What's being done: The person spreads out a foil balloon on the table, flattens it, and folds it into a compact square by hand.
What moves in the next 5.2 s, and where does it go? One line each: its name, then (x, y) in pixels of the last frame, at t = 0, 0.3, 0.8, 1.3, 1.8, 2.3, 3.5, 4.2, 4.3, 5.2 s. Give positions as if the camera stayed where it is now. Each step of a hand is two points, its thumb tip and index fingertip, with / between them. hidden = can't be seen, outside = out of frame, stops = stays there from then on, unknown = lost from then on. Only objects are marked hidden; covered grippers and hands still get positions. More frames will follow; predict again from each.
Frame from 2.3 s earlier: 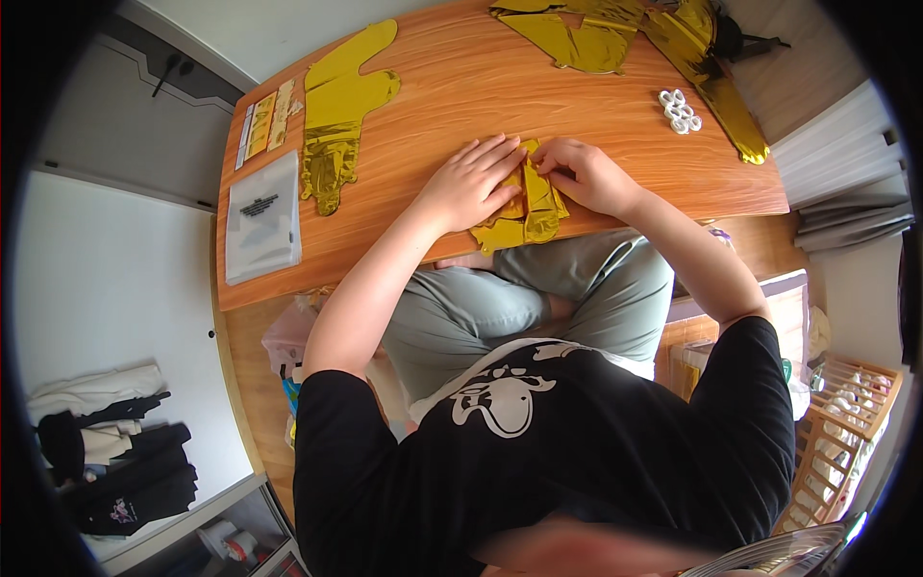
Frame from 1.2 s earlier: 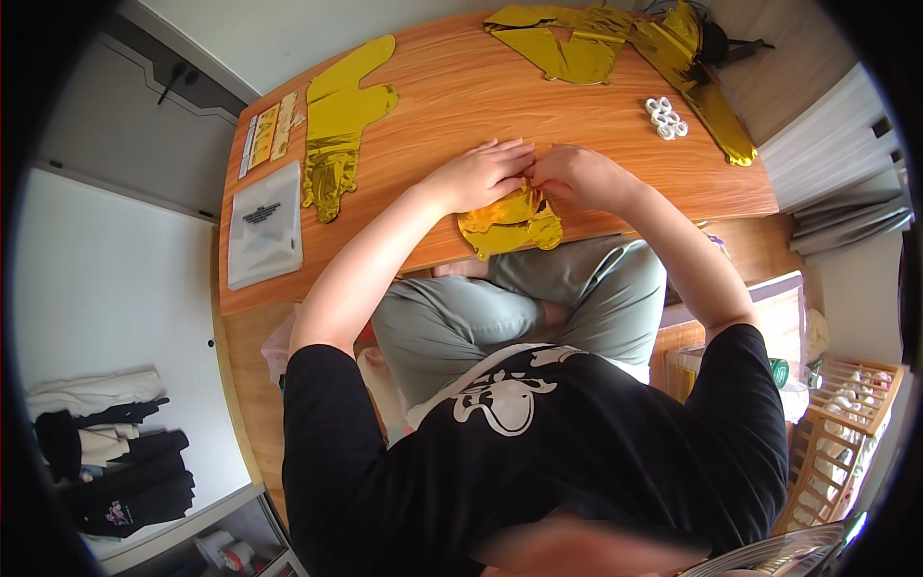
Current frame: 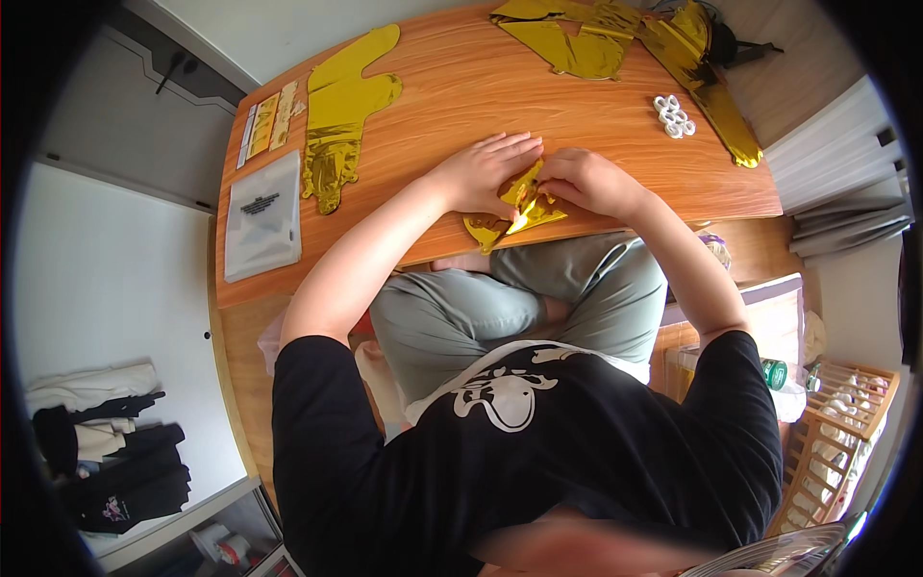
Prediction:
left hand: (520, 222)/(541, 145) (505, 142)/(534, 129) (510, 171)/(534, 134) (505, 180)/(534, 162) (506, 167)/(501, 128) (517, 195)/(525, 148) (520, 194)/(532, 155) (517, 192)/(533, 155) (514, 190)/(534, 155) (472, 228)/(495, 170)
right hand: (550, 190)/(544, 182) (527, 184)/(523, 177) (527, 173)/(523, 154) (532, 201)/(528, 187) (532, 198)/(523, 181) (558, 241)/(517, 184) (554, 220)/(539, 208) (534, 209)/(535, 203) (530, 200)/(533, 194) (522, 193)/(531, 185)

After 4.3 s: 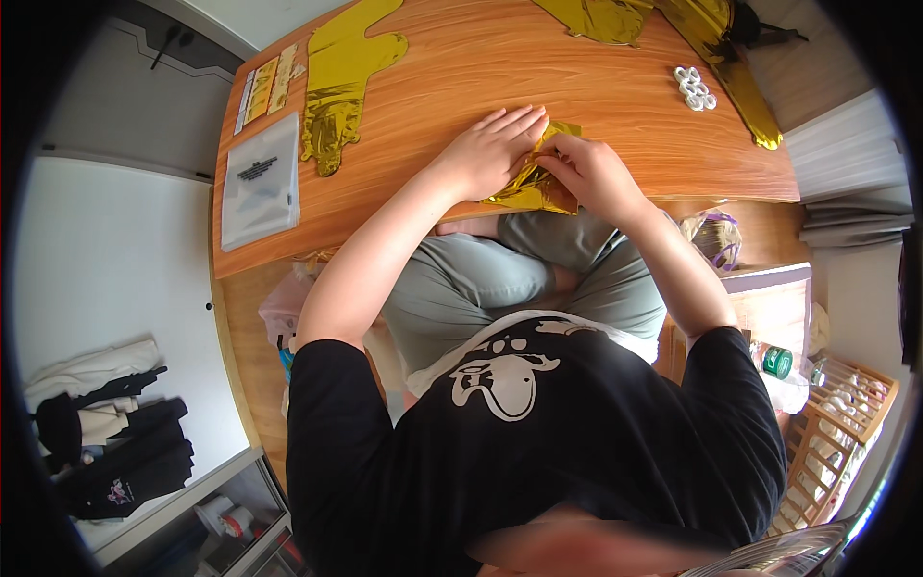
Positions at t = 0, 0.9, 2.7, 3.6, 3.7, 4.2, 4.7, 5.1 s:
folded gold foil balloon: (537, 170) (529, 166) (537, 164) (529, 158) (528, 157) (525, 157) (517, 152) (517, 146)
left hand: (525, 153)/(547, 116) (479, 191)/(505, 131) (518, 237)/(521, 178) (526, 173)/(545, 133) (521, 164)/(547, 131) (516, 153)/(544, 126) (469, 126)/(453, 92) (489, 126)/(459, 94)
right hand: (542, 162)/(546, 157) (533, 155)/(543, 148) (560, 211)/(539, 174) (534, 167)/(540, 159) (534, 159)/(542, 151) (533, 155)/(537, 143) (530, 136)/(536, 128) (537, 113)/(552, 120)

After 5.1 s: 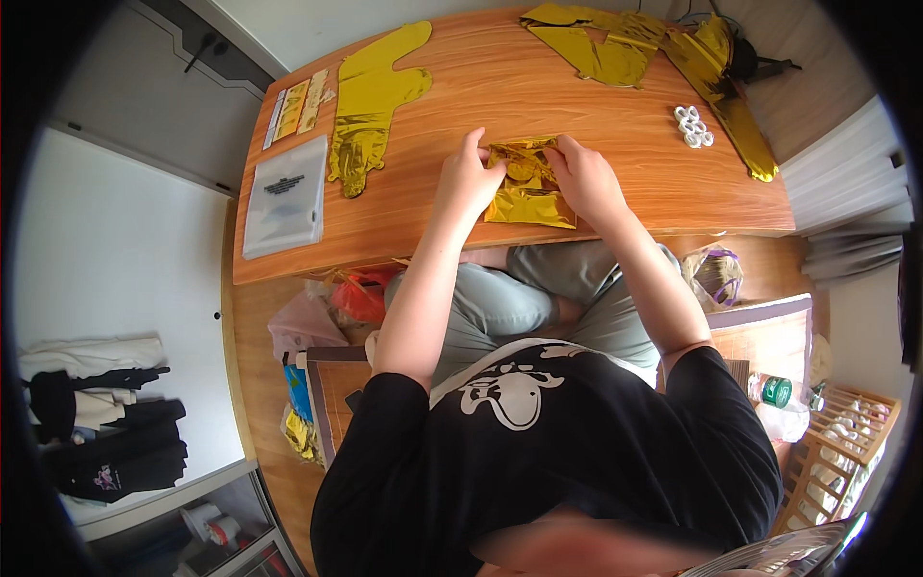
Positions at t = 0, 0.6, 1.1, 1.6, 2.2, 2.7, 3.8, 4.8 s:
left hand: (504, 162)/(478, 130) (511, 161)/(510, 130) (506, 170)/(493, 132) (496, 196)/(485, 169) (493, 194)/(486, 179) (484, 212)/(480, 194) (487, 213)/(482, 196) (496, 240)/(482, 206)
right hand: (548, 151)/(561, 158) (549, 140)/(562, 148) (534, 189)/(531, 169) (536, 190)/(531, 170) (520, 190)/(529, 178) (516, 180)/(531, 178) (511, 203)/(493, 194) (516, 206)/(495, 199)

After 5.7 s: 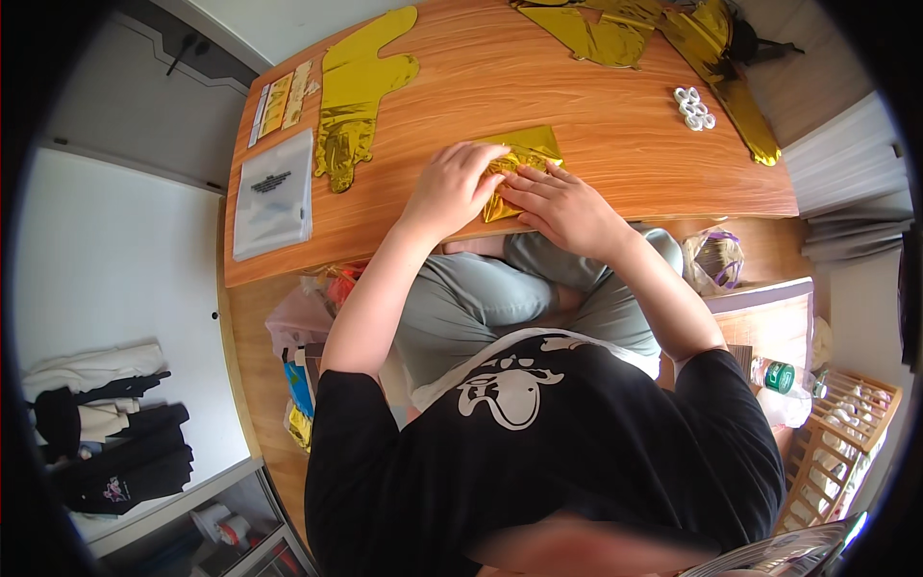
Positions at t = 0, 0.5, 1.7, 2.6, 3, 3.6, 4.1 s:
left hand: (496, 177)/(502, 156) (513, 190)/(523, 151) (504, 160)/(521, 123) (506, 164)/(525, 133) (510, 169)/(524, 139) (514, 176)/(523, 141) (523, 178)/(525, 141)
right hand: (526, 218)/(506, 189) (560, 157)/(550, 158) (546, 167)/(557, 139) (567, 179)/(570, 158) (573, 183)/(579, 167) (567, 181)/(576, 170) (577, 203)/(573, 187)

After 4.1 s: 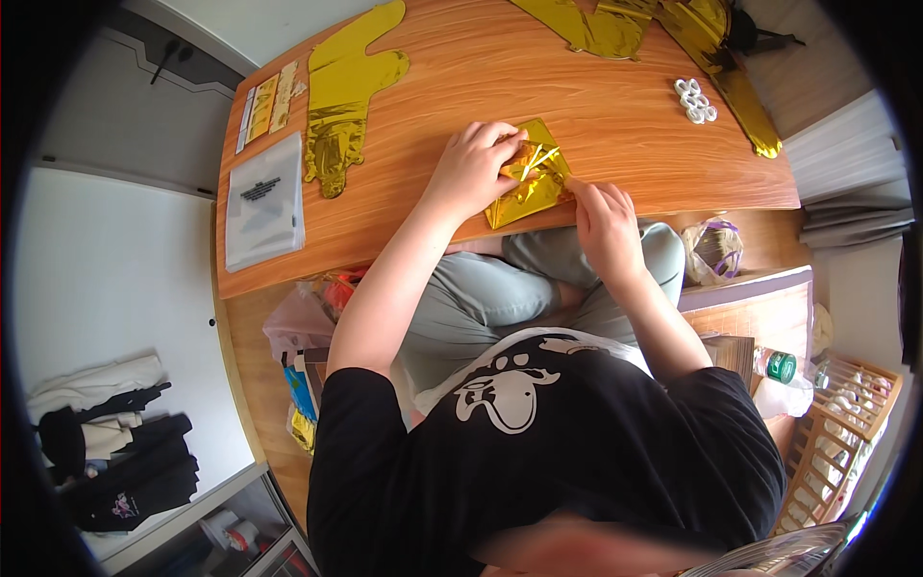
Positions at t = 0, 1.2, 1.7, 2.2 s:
right hand: (578, 201)/(574, 184) (584, 195)/(590, 177) (577, 224)/(583, 208) (552, 225)/(556, 191)

